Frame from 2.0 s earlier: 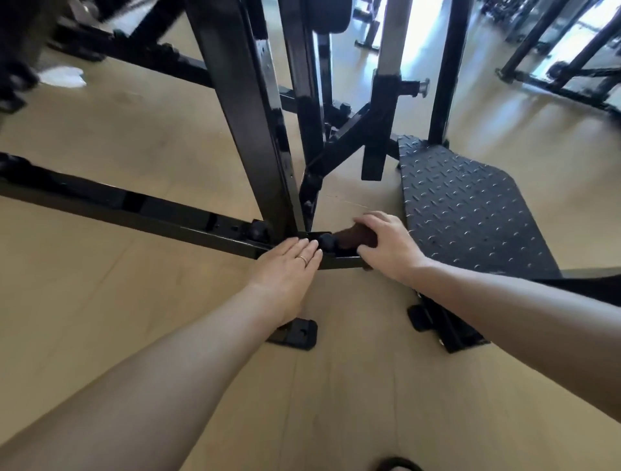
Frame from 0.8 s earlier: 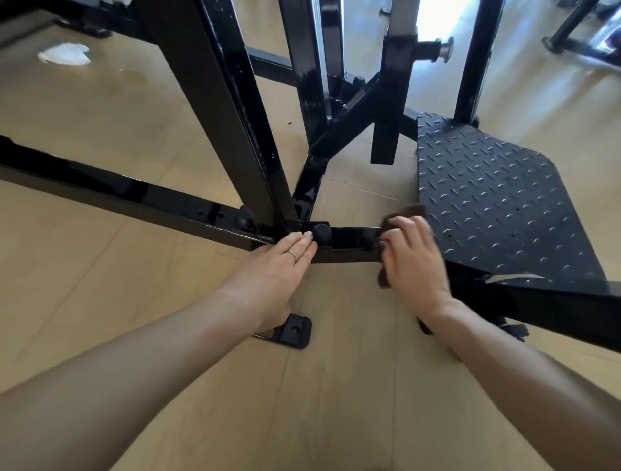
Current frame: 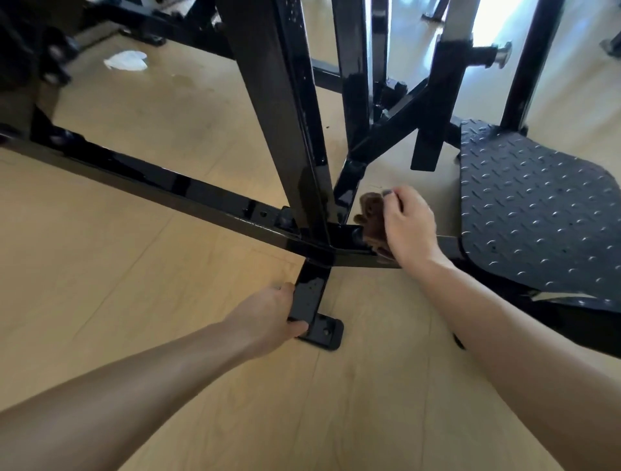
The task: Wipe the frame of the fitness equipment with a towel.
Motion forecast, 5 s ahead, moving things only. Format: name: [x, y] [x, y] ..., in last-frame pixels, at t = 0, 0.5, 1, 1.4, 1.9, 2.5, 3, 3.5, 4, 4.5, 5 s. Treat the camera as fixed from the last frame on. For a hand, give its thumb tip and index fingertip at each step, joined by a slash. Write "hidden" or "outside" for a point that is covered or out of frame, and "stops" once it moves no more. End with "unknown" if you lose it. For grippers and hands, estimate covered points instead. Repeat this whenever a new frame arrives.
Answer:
brown towel: [375, 223] [355, 228] [343, 260] [308, 291] [316, 299] [303, 320] [312, 301] [324, 302] [305, 156] [302, 146] [300, 156]
left hand: [307, 319]/[296, 297] [306, 319]/[289, 294] [306, 321]/[290, 298] [305, 322]/[298, 305] [296, 337]/[297, 304] [277, 340]/[288, 307] [275, 331]/[291, 300] [306, 289]/[295, 261] [287, 117]/[291, 108] [289, 120]/[291, 114] [244, 39]/[268, 64]
right hand: [383, 194]/[374, 202] [339, 230]/[339, 207] [352, 277]/[339, 255] [312, 315]/[297, 278] [329, 318]/[304, 282] [307, 333]/[287, 297] [321, 310]/[302, 278] [328, 296]/[311, 273] [316, 108]/[318, 76] [323, 86]/[316, 69] [325, 76]/[318, 67]

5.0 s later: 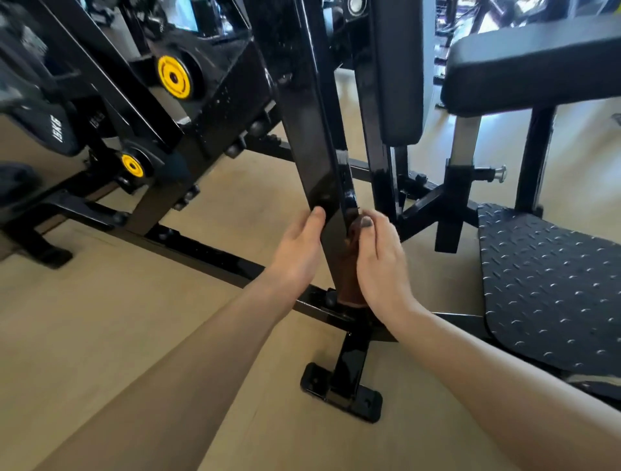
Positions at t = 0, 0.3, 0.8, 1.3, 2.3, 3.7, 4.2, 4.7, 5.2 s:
brown towel: [349, 267] [322, 91] [298, 67] [329, 168] [289, 68] [354, 291] [346, 262] [356, 288] [400, 289]
left hand: [317, 204]/[328, 209] [303, 154]/[313, 164] [287, 176]/[311, 170] [270, 184]/[305, 184] [292, 173]/[308, 175] [359, 202]/[318, 185] [356, 204]/[312, 181] [356, 207]/[318, 193] [356, 224]/[327, 215]
right hand: [367, 220]/[361, 208] [316, 67]/[343, 33] [275, 77]/[320, 14] [312, 193]/[334, 140] [283, 64]/outside [347, 294]/[371, 258] [335, 244]/[362, 206] [347, 295]/[368, 259] [390, 276]/[405, 247]

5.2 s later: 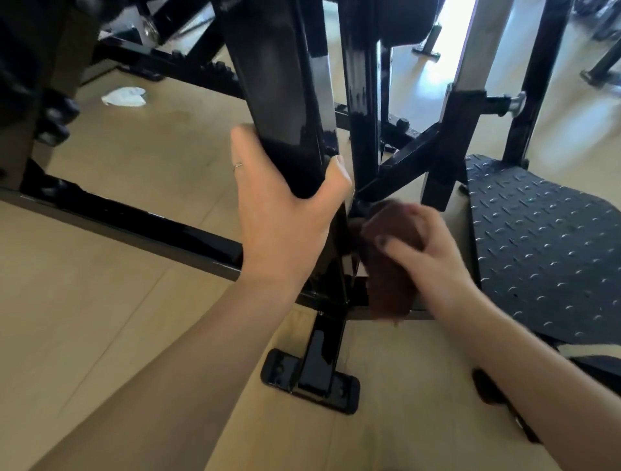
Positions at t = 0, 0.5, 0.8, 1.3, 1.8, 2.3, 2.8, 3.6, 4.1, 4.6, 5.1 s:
brown towel: [390, 257] [356, 250] [361, 261] [369, 271] [360, 269] [356, 259] [356, 261] [244, 319] [174, 328] [98, 330] [148, 269]
left hand: [335, 160]/[289, 144] [341, 183]/[293, 166] [340, 180]/[293, 167] [339, 181]/[293, 168] [341, 181]/[295, 170] [341, 181]/[296, 171] [344, 181]/[294, 164] [265, 280]/[276, 284] [171, 294]/[176, 292] [90, 288]/[104, 277] [156, 235]/[172, 224]
right hand: [378, 240]/[398, 200] [340, 252]/[334, 246] [345, 243]/[339, 231] [344, 261]/[334, 262] [337, 266]/[329, 273] [339, 268]/[329, 273] [339, 262]/[329, 266] [229, 329]/[248, 254] [253, 319]/[241, 256] [244, 283]/[248, 251] [244, 284]/[248, 255]

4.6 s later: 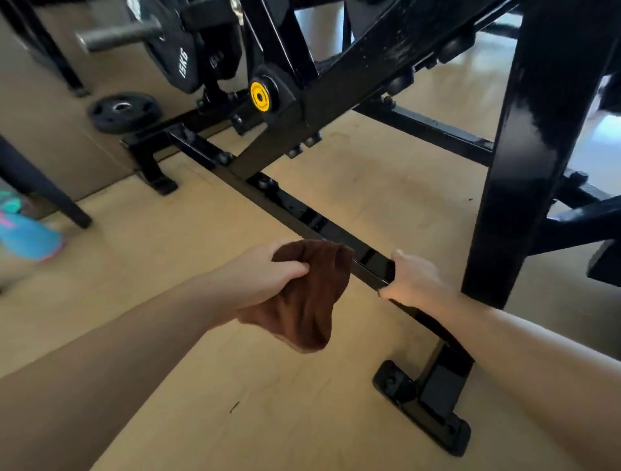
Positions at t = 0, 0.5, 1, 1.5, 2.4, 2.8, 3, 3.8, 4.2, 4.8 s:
brown towel: [306, 293] [334, 260] [380, 271] [394, 286] [379, 268] [413, 300] [416, 288] [412, 287] [405, 283] [339, 241]
left hand: [308, 263]/[316, 258] [348, 237]/[358, 231] [402, 248]/[409, 237] [413, 277]/[418, 266] [397, 256]/[391, 250] [442, 284]/[438, 279] [424, 304]/[438, 271] [433, 266]/[422, 264] [401, 300]/[422, 264] [333, 253]/[350, 224]
right hand: [379, 292]/[388, 267] [381, 294]/[391, 271] [402, 298]/[438, 246] [426, 381]/[435, 323] [414, 356]/[444, 309] [421, 330]/[453, 278] [418, 332]/[451, 281] [422, 328]/[450, 282] [416, 332]/[446, 284] [421, 336]/[445, 286]

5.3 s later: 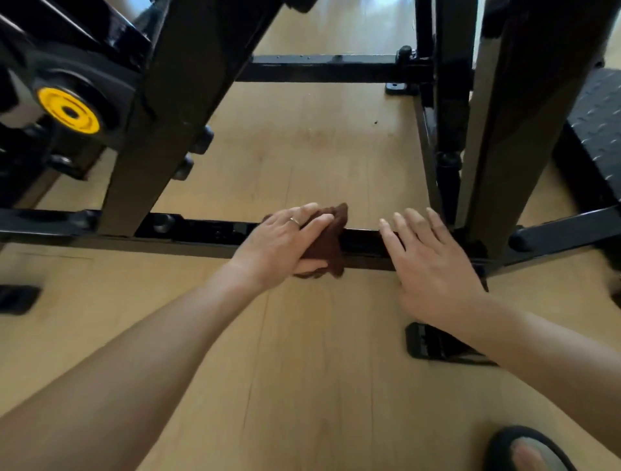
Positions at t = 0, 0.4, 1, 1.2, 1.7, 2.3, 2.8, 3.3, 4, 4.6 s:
brown towel: [322, 242] [254, 238] [233, 237] [326, 242] [317, 241] [469, 110] [460, 190] [453, 250] [280, 233] [254, 235]
left hand: [325, 261]/[325, 217] [263, 262]/[256, 215] [241, 259]/[229, 213] [334, 263]/[331, 217] [318, 257]/[314, 218] [468, 73]/[477, 55] [466, 164]/[456, 141] [449, 259]/[457, 219] [281, 249]/[285, 221] [257, 255]/[267, 225]
right hand: [406, 279]/[389, 221] [400, 271]/[390, 220] [406, 273]/[393, 219] [408, 274]/[393, 215] [466, 297]/[452, 257] [534, 150]/[481, 158] [530, 166]/[492, 173] [535, 161]/[495, 171] [382, 285]/[369, 224] [372, 277]/[364, 223]

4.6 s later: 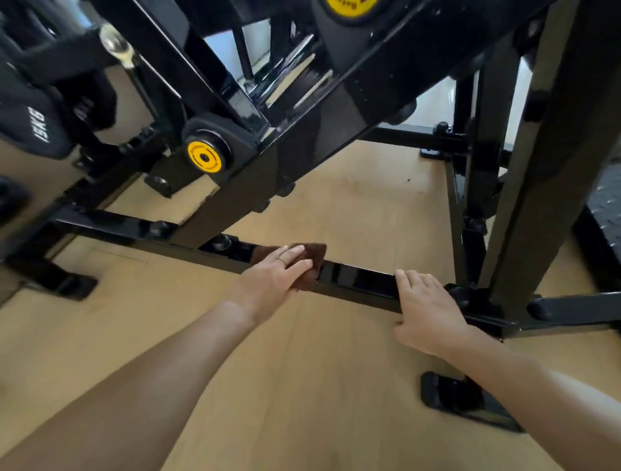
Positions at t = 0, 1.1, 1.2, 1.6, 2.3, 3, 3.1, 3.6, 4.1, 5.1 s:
brown towel: [299, 264] outside outside outside outside outside outside outside outside outside
left hand: [298, 282]/[310, 257] outside outside outside outside outside outside outside outside outside
right hand: [397, 319]/[395, 270] outside outside outside outside outside outside outside outside outside

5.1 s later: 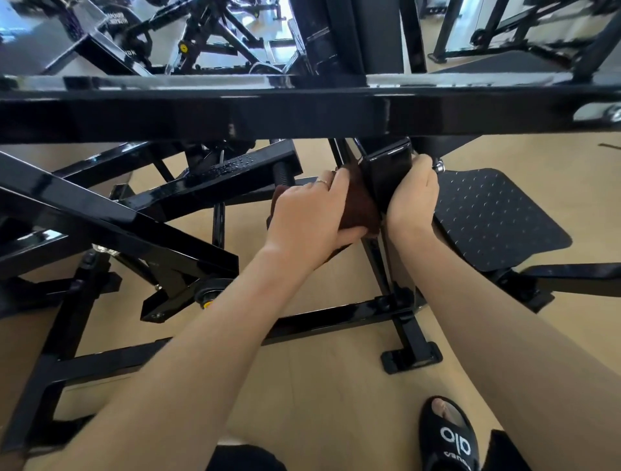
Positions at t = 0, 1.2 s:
left hand: [364, 227]/[338, 183] [339, 228]/[339, 194]

